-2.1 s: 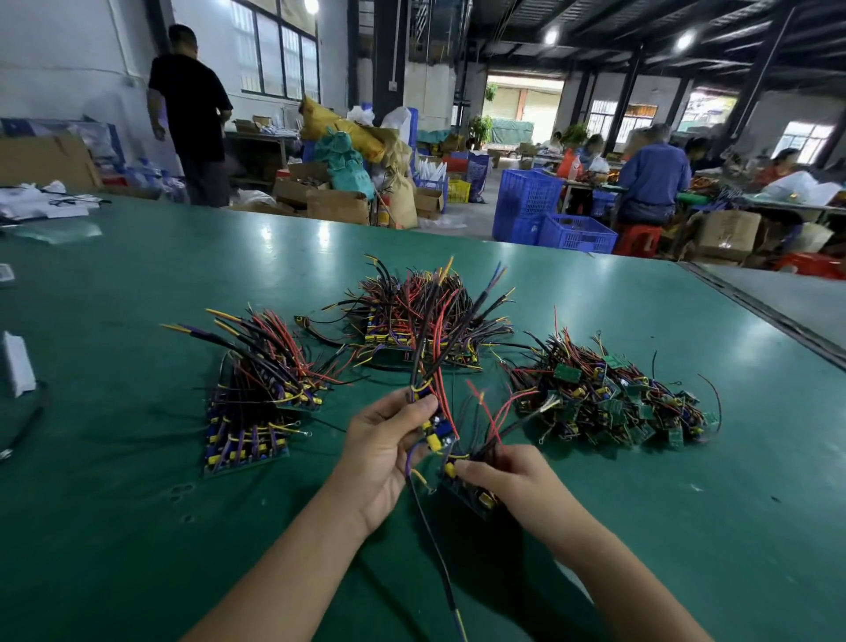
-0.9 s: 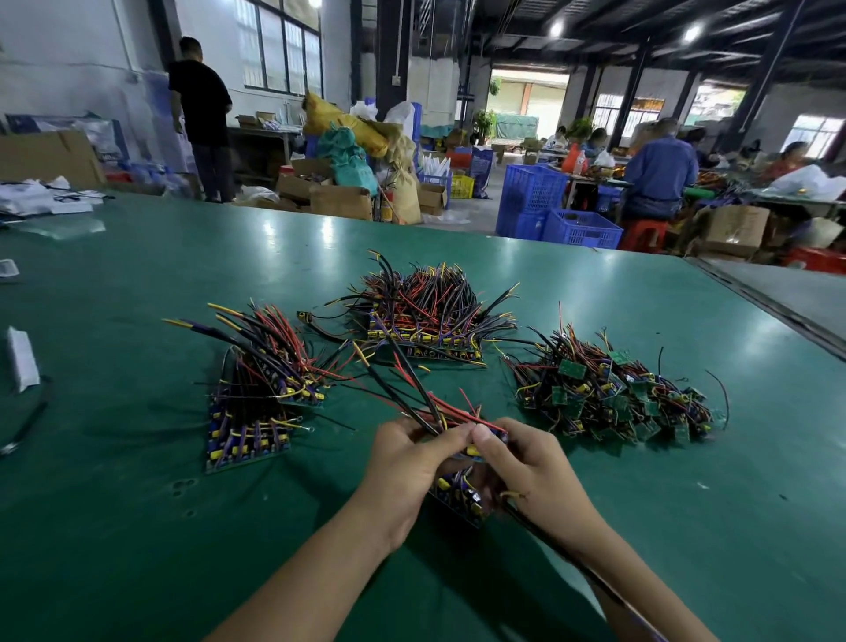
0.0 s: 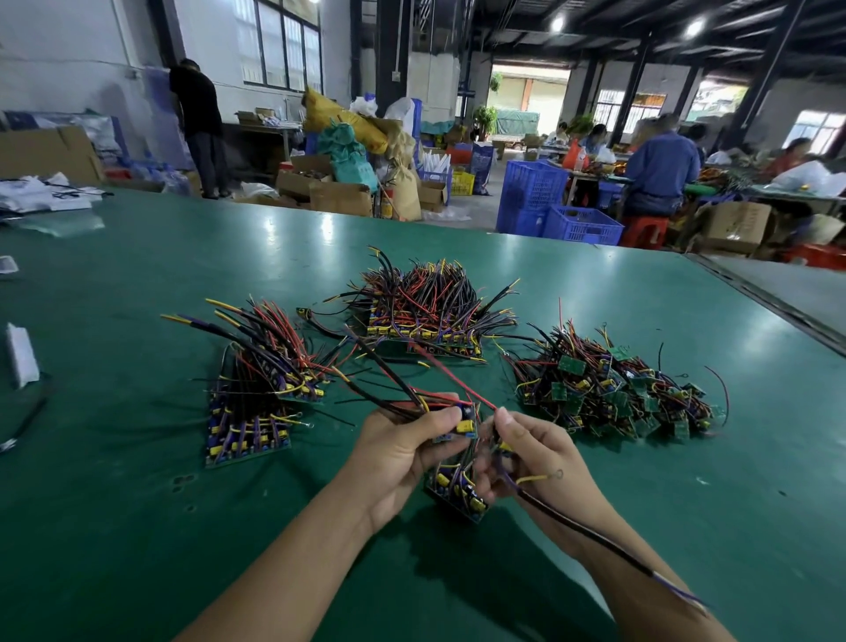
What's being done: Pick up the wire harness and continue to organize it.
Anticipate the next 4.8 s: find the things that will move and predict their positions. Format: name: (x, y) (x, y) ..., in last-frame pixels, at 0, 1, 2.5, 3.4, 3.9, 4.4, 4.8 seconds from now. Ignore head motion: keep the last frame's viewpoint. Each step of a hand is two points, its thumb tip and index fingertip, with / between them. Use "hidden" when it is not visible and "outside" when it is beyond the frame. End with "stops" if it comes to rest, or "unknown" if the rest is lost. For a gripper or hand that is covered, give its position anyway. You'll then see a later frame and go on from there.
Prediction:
small circuit board wire harness bundle: (460, 424) (472, 429) (470, 426) (478, 435) (476, 435) (468, 429) (465, 427)
left hand: (459, 421)/(465, 409) (468, 424)/(474, 425) (458, 421)/(471, 419) (475, 432)/(479, 429) (473, 426)/(472, 406) (474, 424)/(476, 422) (473, 421)/(479, 416)
right hand: (494, 416)/(476, 442) (495, 424)/(484, 422) (485, 430)/(473, 427) (484, 436)/(479, 433) (489, 421)/(482, 430) (483, 418)/(474, 428) (478, 423)/(463, 424)

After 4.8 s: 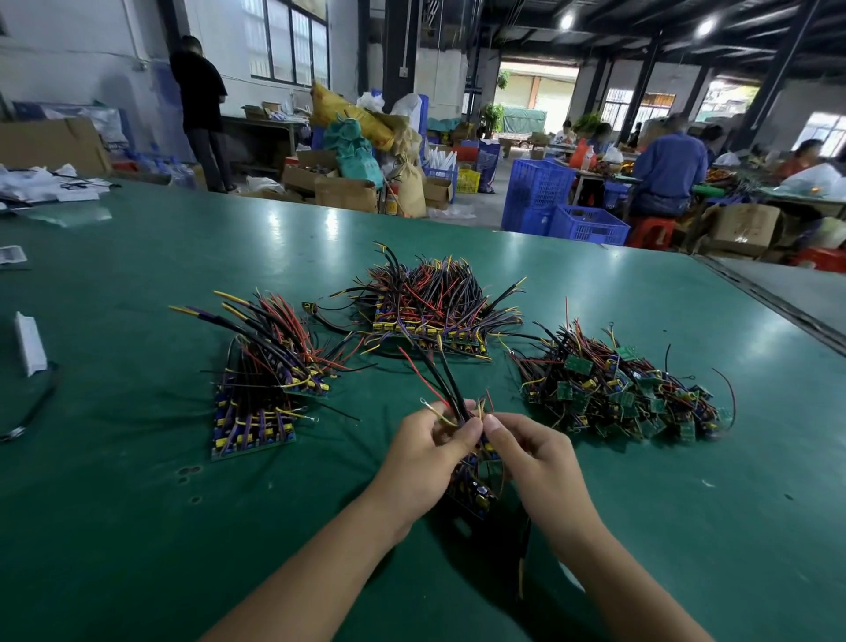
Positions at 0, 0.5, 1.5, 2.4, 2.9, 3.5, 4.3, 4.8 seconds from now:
small circuit board wire harness bundle: (472, 424) (482, 426) (596, 392) (618, 394) (539, 426) (498, 435) (449, 431) (560, 377)
left hand: (479, 418)/(486, 413) (478, 418)/(496, 430) (513, 463)/(535, 478) (492, 459)/(504, 447) (490, 415)/(497, 422) (497, 409)/(495, 441) (431, 372)/(435, 414) (416, 376)/(438, 383)
right hand: (485, 420)/(470, 421) (475, 438)/(469, 452) (554, 411)/(561, 399) (592, 384)/(594, 378) (512, 416)/(500, 426) (469, 469)/(474, 451) (466, 445)/(458, 428) (548, 386)/(560, 373)

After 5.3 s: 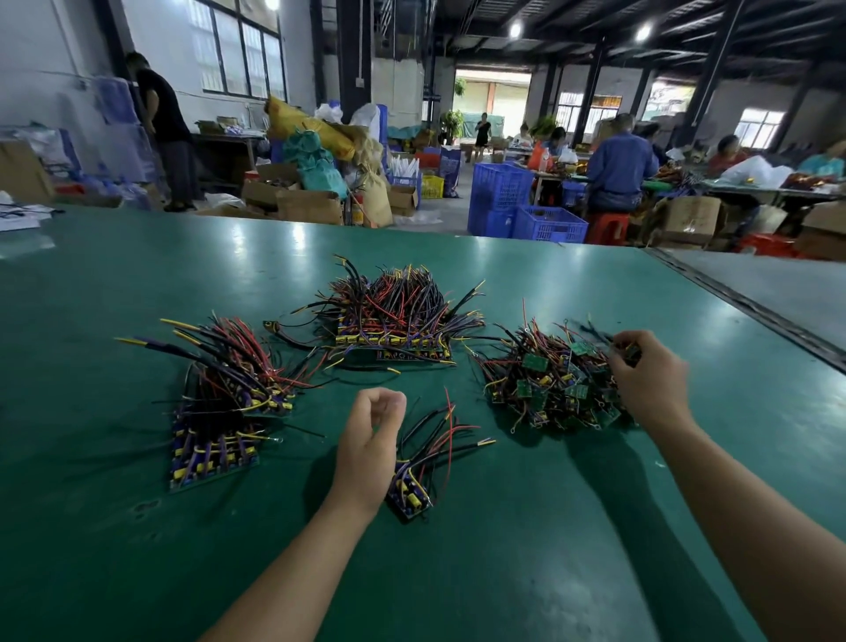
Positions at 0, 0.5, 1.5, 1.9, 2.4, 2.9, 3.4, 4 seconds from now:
small circuit board wire harness bundle: (414, 482) (414, 482) (424, 462) (443, 431) (427, 427) (431, 435) (438, 435) (437, 428)
left hand: (400, 398)/(404, 401) (403, 396)/(408, 408) (387, 427)/(372, 472) (413, 421)/(415, 446) (428, 429)/(435, 435) (424, 435)/(438, 431) (430, 437)/(438, 416) (437, 429)/(440, 416)
right hand: (612, 349)/(616, 341) (617, 343)/(619, 342) (423, 497)/(424, 468) (457, 467)/(453, 427) (436, 456)/(440, 424) (457, 457)/(440, 451) (471, 435)/(473, 413) (458, 446)/(445, 435)

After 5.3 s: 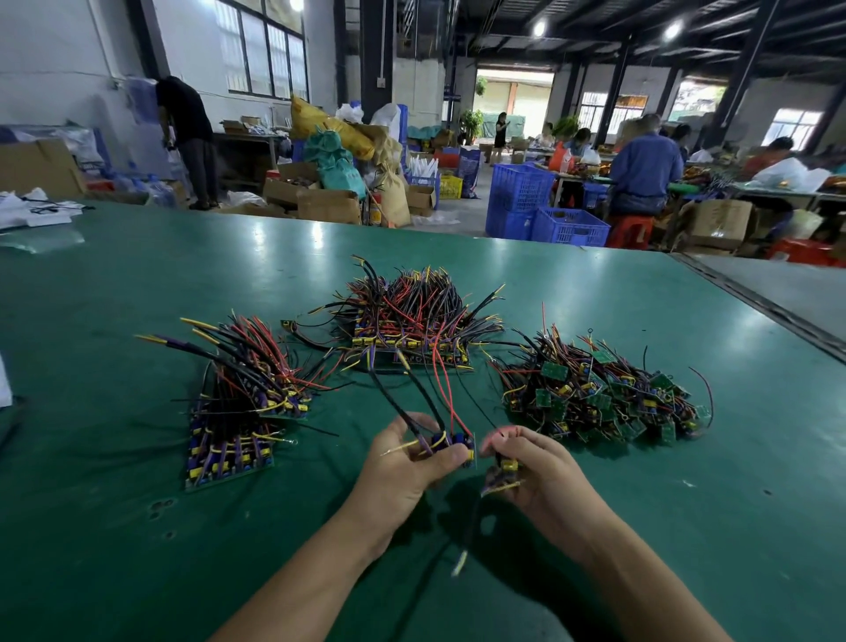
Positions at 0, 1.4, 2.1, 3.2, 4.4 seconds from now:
small circuit board wire harness bundle: (465, 450) (482, 455) (484, 449) (490, 482) (494, 460)
left hand: (467, 459)/(444, 432) (473, 451)/(470, 455) (465, 444)/(469, 444) (458, 461)/(436, 447) (473, 479)/(486, 448)
right hand: (488, 447)/(485, 443) (477, 452)/(475, 465) (489, 442)/(484, 444) (508, 462)/(502, 444) (478, 431)/(471, 437)

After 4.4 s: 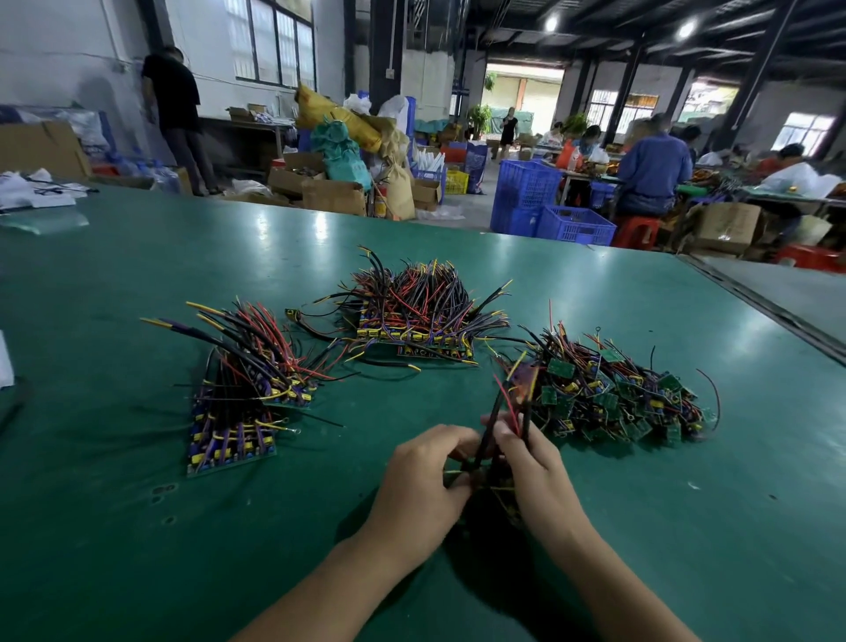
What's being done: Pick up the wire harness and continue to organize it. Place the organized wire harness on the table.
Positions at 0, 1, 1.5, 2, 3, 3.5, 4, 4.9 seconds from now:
small circuit board wire harness bundle: (500, 457) (461, 485) (461, 481) (476, 505) (455, 456) (677, 332) (677, 391) (677, 391)
left hand: (478, 474)/(493, 443) (467, 415)/(489, 437) (461, 401)/(483, 428) (507, 453)/(502, 437) (401, 383)/(433, 405) (446, 436)/(460, 454) (452, 438)/(470, 457) (450, 437)/(462, 454)
right hand: (484, 427)/(477, 433) (451, 453)/(420, 454) (443, 470)/(436, 484) (445, 507)/(432, 500) (446, 450)/(452, 444) (661, 324)/(674, 311) (724, 355)/(668, 366) (761, 399)/(717, 396)

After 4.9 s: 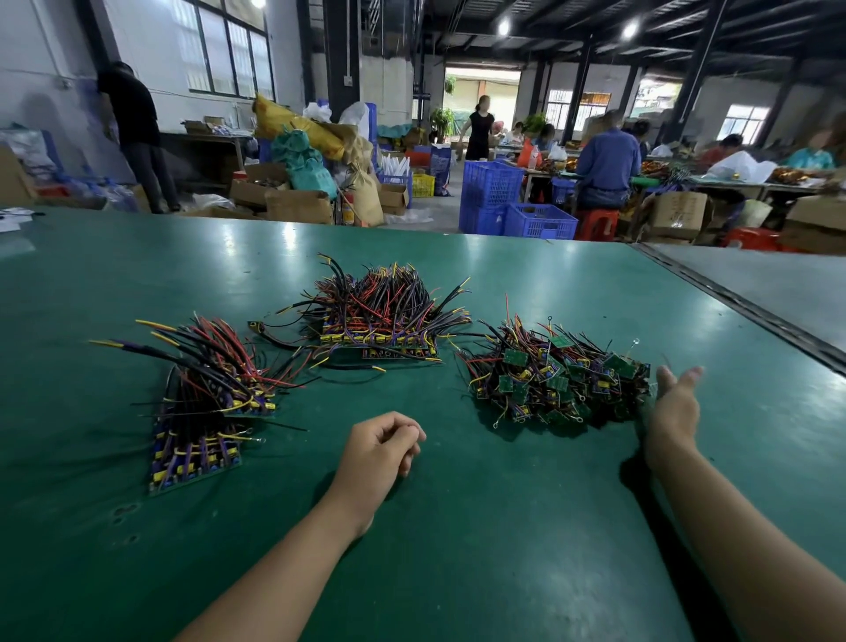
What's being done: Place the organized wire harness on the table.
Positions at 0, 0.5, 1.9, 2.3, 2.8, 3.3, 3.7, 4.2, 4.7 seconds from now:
large circuit board panel with wires: (230, 379) (230, 379) (235, 377) (246, 376) (269, 361) (291, 352) (299, 346) (335, 337) (430, 409)
left hand: (411, 431)/(422, 446) (401, 436)/(417, 450) (238, 386)/(230, 405) (262, 395)/(247, 390) (291, 408)/(281, 364) (303, 397)/(294, 389) (289, 365)/(258, 360) (291, 361)/(298, 337) (369, 405)/(375, 368)
right hand: (694, 370)/(660, 372) (576, 428)/(573, 416) (494, 467)/(472, 465) (492, 466)/(470, 464) (492, 467)/(469, 467) (493, 467)/(469, 469) (485, 466)/(462, 470) (450, 449)/(438, 418) (477, 421)/(450, 411)

